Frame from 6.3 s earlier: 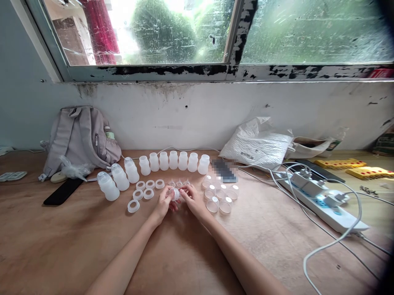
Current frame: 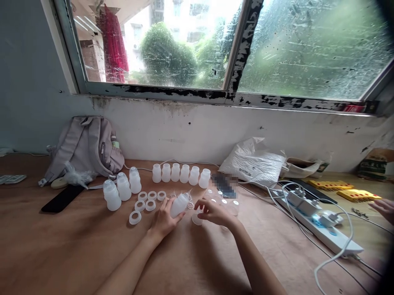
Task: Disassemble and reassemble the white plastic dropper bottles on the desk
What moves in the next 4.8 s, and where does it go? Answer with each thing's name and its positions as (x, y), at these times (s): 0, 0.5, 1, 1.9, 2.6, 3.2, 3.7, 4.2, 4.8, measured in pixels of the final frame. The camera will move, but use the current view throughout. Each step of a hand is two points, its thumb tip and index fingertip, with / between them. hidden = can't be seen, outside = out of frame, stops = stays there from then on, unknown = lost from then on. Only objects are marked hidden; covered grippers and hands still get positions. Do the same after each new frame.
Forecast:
white plastic bottle: (179, 206) (177, 205) (178, 205) (180, 211) (178, 211) (180, 202) (176, 204) (173, 209) (147, 177)
white screw ring with nipple: (185, 198) (184, 199) (185, 199) (189, 202) (187, 202) (183, 195) (177, 196) (172, 197) (147, 167)
clear plastic cap: (198, 216) (198, 216) (205, 205) (194, 198) (190, 199) (184, 192) (177, 194) (173, 195) (147, 165)
left hand: (183, 212)/(178, 200) (181, 211)/(177, 199) (182, 212)/(178, 199) (184, 213)/(184, 204) (182, 213)/(182, 206) (180, 211)/(177, 198) (181, 214)/(173, 205) (176, 199)/(171, 189) (151, 167)/(148, 164)
right hand: (199, 216)/(196, 211) (194, 196)/(197, 200) (198, 192)/(199, 192) (198, 197)/(195, 190) (192, 198)/(187, 191) (184, 203)/(184, 187) (182, 208)/(177, 197) (186, 203)/(182, 199) (181, 206)/(176, 205)

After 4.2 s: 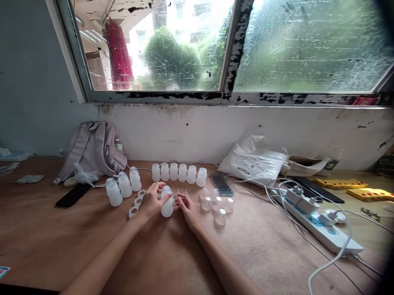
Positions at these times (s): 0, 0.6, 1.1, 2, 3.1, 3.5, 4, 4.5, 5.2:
white plastic bottle: (167, 204) (146, 176) stops
white screw ring with nipple: (166, 193) (146, 167) stops
white screw ring: (149, 202) (149, 202) (149, 202) (166, 192) (172, 205) (175, 208) (179, 207) (179, 209) (175, 206)
clear plastic cap: (166, 191) (146, 165) stops
left hand: (170, 195)/(166, 186) (149, 167)/(147, 164) (146, 166)/(144, 163) (165, 196)/(166, 195) (169, 200)/(171, 203) (173, 205)/(177, 204) (174, 212)/(178, 204) (176, 215)/(179, 205) (173, 203)/(173, 203)
right hand: (179, 199)/(177, 196) (175, 202)/(172, 201) (179, 202)/(175, 201) (178, 210)/(177, 209) (180, 204)/(176, 200) (178, 207)/(179, 207) (179, 209)/(179, 205) (180, 210)/(178, 205) (177, 203)/(179, 204)

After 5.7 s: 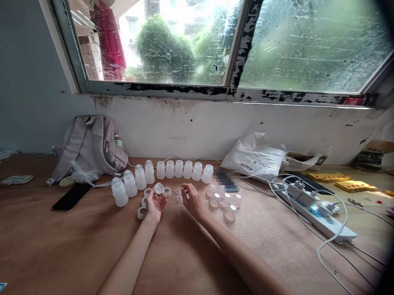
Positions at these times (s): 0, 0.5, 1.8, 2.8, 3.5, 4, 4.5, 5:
white plastic bottle: (161, 170) (160, 171) (187, 205) (188, 208) (195, 224) (182, 218) (184, 226) (178, 213)
white screw ring: (159, 188) (156, 190) (179, 198) (179, 201) (184, 206) (174, 208) (175, 208) (177, 197)
clear silicone nipple: (159, 187) (156, 189) (177, 195) (176, 198) (179, 200) (169, 203) (172, 202) (176, 191)
left hand: (155, 189)/(158, 189) (151, 190)/(156, 190) (178, 196)/(179, 195) (180, 201)/(178, 192) (181, 202)/(180, 191) (182, 204)/(182, 206) (180, 202)/(179, 202) (178, 195)/(181, 195)
right hand: (183, 189)/(180, 186) (161, 170)/(161, 167) (186, 211)/(187, 195) (186, 215)/(186, 199) (191, 211)/(180, 217) (179, 225)/(182, 208) (180, 219)/(185, 211) (199, 199)/(198, 195)

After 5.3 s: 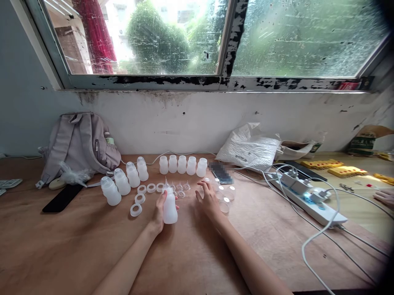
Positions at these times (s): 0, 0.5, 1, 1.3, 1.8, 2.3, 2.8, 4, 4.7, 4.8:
white plastic bottle: (170, 210) (175, 216) (180, 220) (180, 219) (179, 219) (180, 219) (180, 203) (157, 168) (154, 169) (154, 169)
white screw ring: (169, 193) (177, 197) (185, 200) (184, 199) (181, 199) (181, 201) (181, 194) (155, 158) (152, 160) (152, 161)
clear plastic cap: (206, 193) (196, 187) (191, 186) (187, 190) (183, 194) (182, 196) (182, 192) (155, 156) (152, 158) (152, 158)
clear silicone nipple: (168, 188) (178, 190) (186, 194) (185, 194) (183, 194) (181, 197) (182, 191) hidden hidden hidden
left hand: (167, 190)/(175, 194) (178, 197)/(181, 201) (193, 214)/(190, 205) (193, 214)/(188, 208) (191, 213)/(186, 208) (189, 213)/(186, 205) (189, 207)/(182, 195) (160, 159)/(156, 154) (154, 159)/(152, 158) (154, 159)/(152, 157)
right hand: (199, 191)/(197, 184) (196, 189)/(199, 180) (196, 189)/(195, 179) (191, 195)/(188, 183) (187, 198)/(185, 187) (183, 200)/(183, 189) (191, 194)/(184, 186) (190, 196)/(187, 196) stops

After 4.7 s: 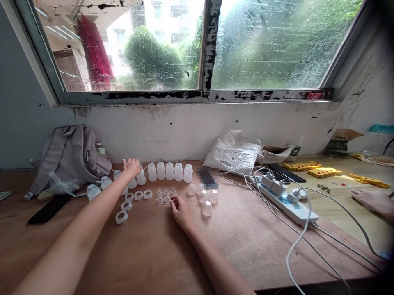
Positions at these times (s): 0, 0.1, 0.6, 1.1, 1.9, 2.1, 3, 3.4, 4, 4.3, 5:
white screw ring: (121, 217) (121, 217) (121, 217) (134, 208) (169, 199) (170, 198) (172, 203) (171, 204) (146, 193) (141, 192) (138, 195)
clear silicone nipple: hidden hidden hidden (171, 204) (170, 197) (171, 196) (171, 201) (170, 201) (147, 187) (141, 190) (138, 192)
left hand: (141, 167)/(139, 165) (141, 167)/(140, 165) (141, 190)/(142, 185) (137, 209)/(134, 202) (169, 197)/(169, 196) (167, 196)/(165, 196) (169, 208)/(169, 205) (167, 205)/(168, 201) (148, 190)/(145, 188) (142, 190)/(145, 186) (139, 193)/(140, 189)
right hand: (173, 201)/(169, 201) (174, 202)/(169, 201) (167, 208)/(164, 199) (172, 204)/(170, 202) (169, 198)/(169, 195) (171, 198)/(172, 196) (172, 202)/(173, 199) (170, 202)/(170, 198) (171, 197)/(169, 193) (166, 201)/(163, 199) (152, 176)/(151, 173)

